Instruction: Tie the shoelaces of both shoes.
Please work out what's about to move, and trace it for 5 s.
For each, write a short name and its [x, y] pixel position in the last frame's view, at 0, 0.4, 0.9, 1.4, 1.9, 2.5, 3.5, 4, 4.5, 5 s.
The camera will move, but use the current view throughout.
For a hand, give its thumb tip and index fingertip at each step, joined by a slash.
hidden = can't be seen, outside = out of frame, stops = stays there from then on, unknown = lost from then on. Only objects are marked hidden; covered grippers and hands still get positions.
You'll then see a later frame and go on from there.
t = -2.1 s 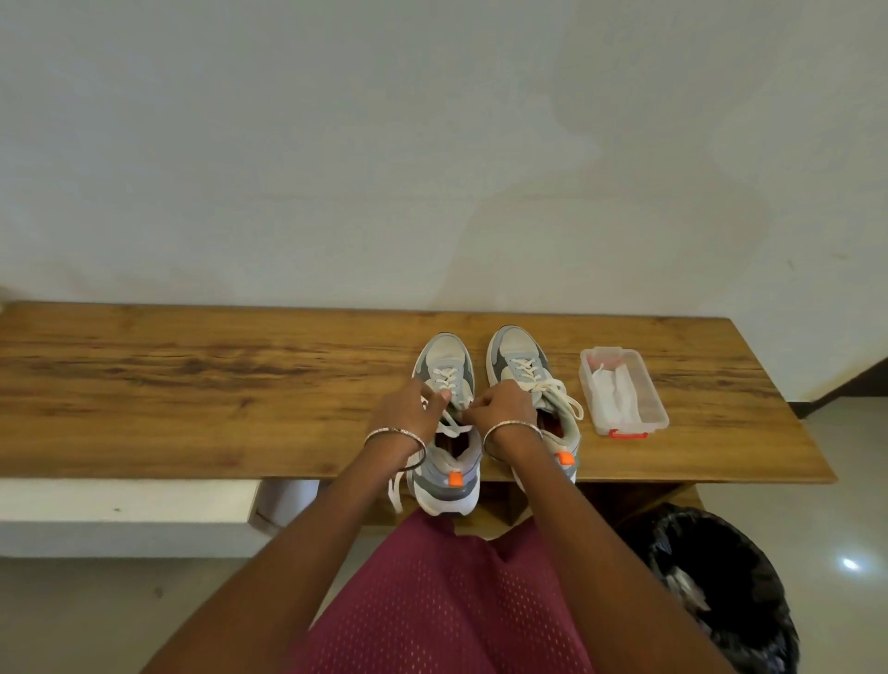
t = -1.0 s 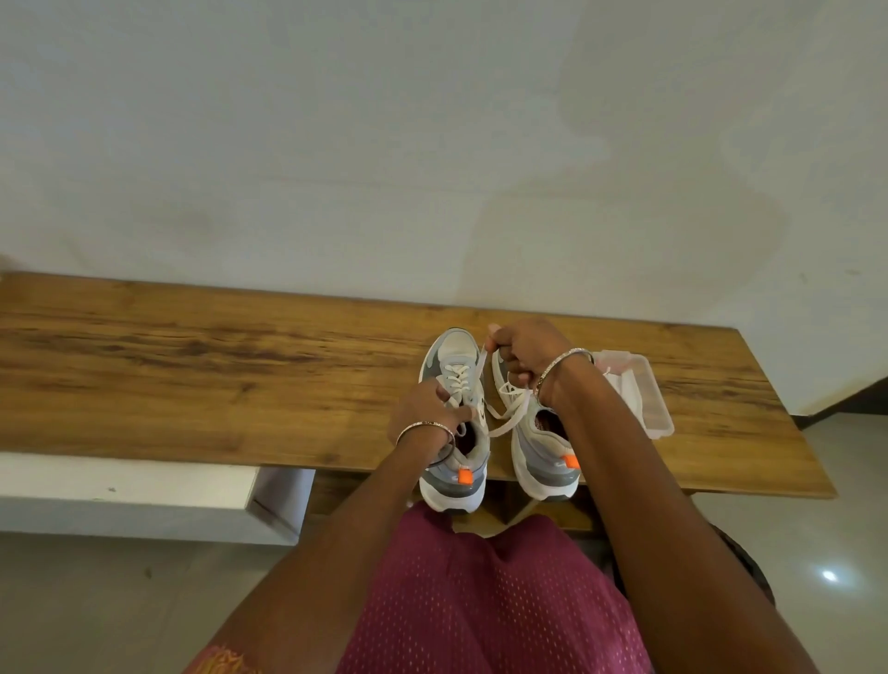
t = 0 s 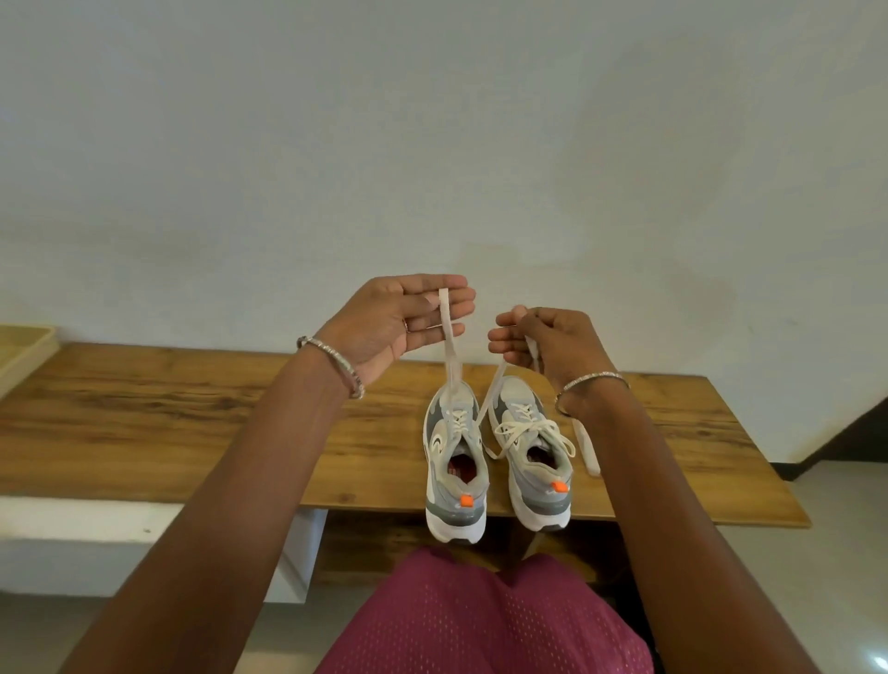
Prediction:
white shoelace: [459, 413] [457, 416] [460, 426] [466, 400] [476, 375] [478, 376] [478, 367] [471, 368] [475, 335] [454, 387]
left hand: [439, 310]/[461, 291] [421, 243]/[439, 249] [440, 288]/[465, 280] [455, 330]/[473, 332] [481, 327]/[487, 325] [485, 327]/[489, 327] [492, 349]/[490, 340] [466, 343]/[464, 346] [439, 299]/[440, 301] [445, 377]/[433, 371]
right hand: [518, 314]/[501, 325] [511, 328]/[499, 322] [509, 325]/[502, 318] [489, 335]/[485, 334] [483, 334]/[484, 328] [487, 334]/[486, 328] [497, 336]/[489, 358] [476, 363]/[481, 377] [537, 317]/[531, 337] [514, 386]/[528, 374]

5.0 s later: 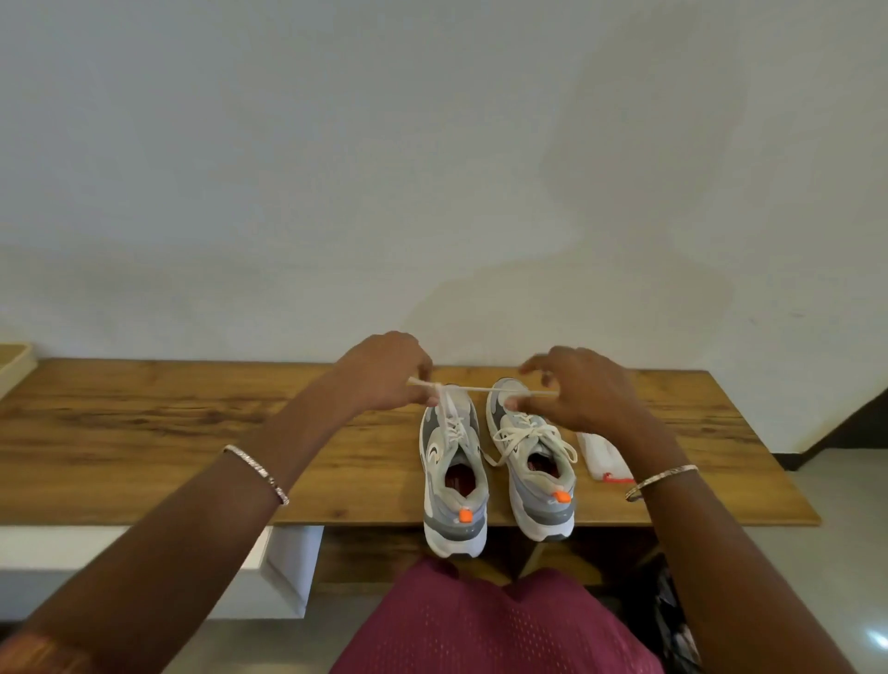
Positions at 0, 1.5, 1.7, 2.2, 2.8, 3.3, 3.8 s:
white shoelace: [448, 397] [454, 439] [456, 443] stops
left hand: [438, 387]/[426, 381] [438, 439]/[432, 442] [435, 449]/[438, 448] [434, 448]/[439, 448] [435, 450]/[434, 454] [449, 447]/[446, 448] [437, 454]/[439, 456]
right hand: [511, 395]/[526, 381] [479, 434]/[490, 433] [478, 448]/[486, 454] [484, 459]/[492, 453] [502, 426]/[497, 459] [483, 454]/[484, 456] [483, 446]/[488, 447]

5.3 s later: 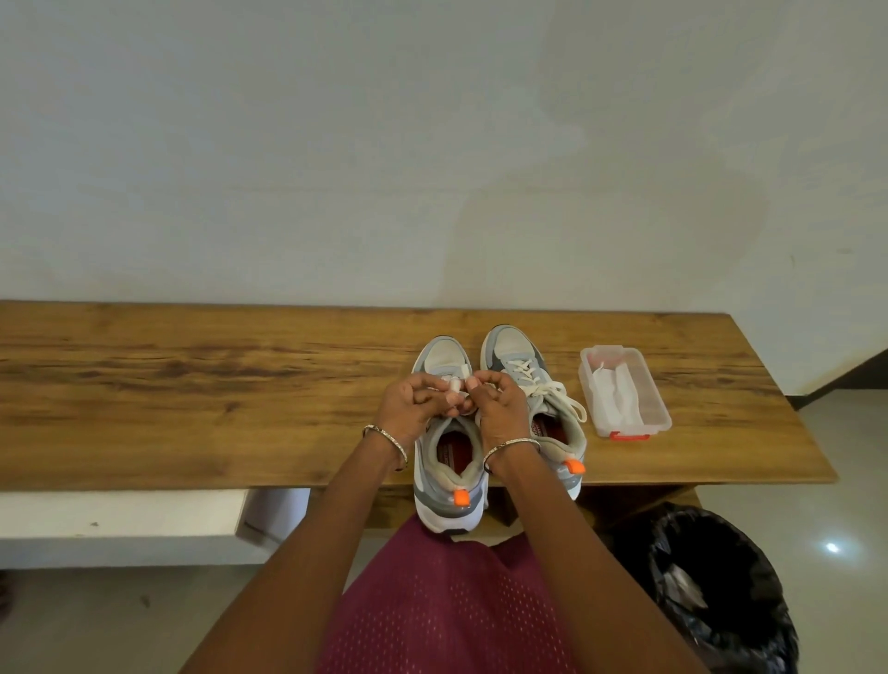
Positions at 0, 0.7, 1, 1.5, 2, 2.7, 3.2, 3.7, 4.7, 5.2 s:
grey and white sneaker with orange heel tab: [450, 434] [450, 434] [450, 434] [450, 434] [450, 434] [450, 434] [450, 434] [446, 443] [455, 371] [420, 400]
grey and white sneaker with orange heel tab: [538, 409] [538, 409] [538, 409] [538, 409] [538, 409] [538, 409] [538, 409] [533, 424] [519, 368] [507, 380]
white shoelace: [457, 391] [455, 392] [453, 394] [452, 398] [448, 400] [447, 409] [447, 409] [447, 421] [453, 362] [416, 384]
left hand: [453, 398]/[446, 388] [456, 391]/[447, 387] [455, 394]/[451, 394] [448, 388]/[446, 391] [450, 395]/[448, 395] [412, 417]/[389, 410] [408, 408]/[393, 401] [504, 522]/[468, 463] [466, 487]/[472, 426] [445, 545]/[445, 464]
right hand: [470, 382]/[473, 379] [460, 379]/[451, 393] [458, 376]/[455, 383] [464, 395]/[457, 393] [463, 396]/[458, 417] [498, 412]/[489, 425] [499, 405]/[493, 418] [553, 480]/[559, 440] [515, 443]/[524, 420] [513, 465]/[521, 437]

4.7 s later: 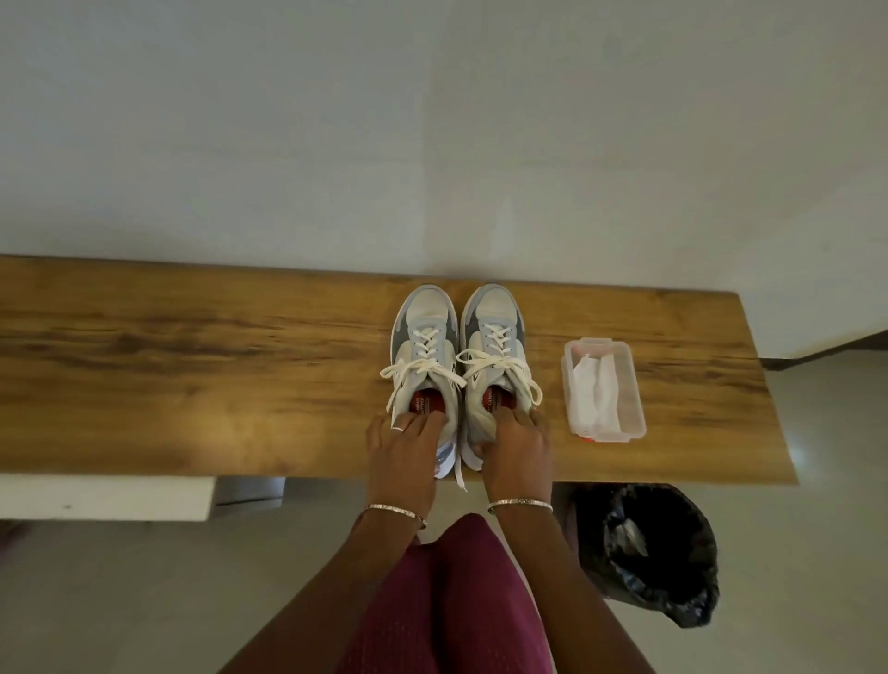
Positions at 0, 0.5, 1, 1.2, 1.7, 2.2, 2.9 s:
grey and white sneaker with orange heel tab: [425, 378] [380, 444] [327, 607] [323, 656] [343, 584] [376, 481] [388, 440]
grey and white sneaker with orange heel tab: [494, 375] [471, 427] [427, 580] [418, 644] [411, 598] [427, 486] [433, 437]
white shoelace: [423, 366] [372, 423] [308, 587] [302, 639] [330, 567] [372, 469] [376, 433]
left hand: [428, 500]/[438, 441] [390, 606]/[398, 517] outside/[341, 667] outside [336, 648]/[349, 606] [376, 535]/[384, 504] [390, 480]/[395, 452]
right hand: [482, 456]/[493, 434] [466, 526]/[479, 490] outside/[443, 645] outside [394, 646]/[411, 611] [422, 519]/[433, 498] [427, 471]/[437, 449]

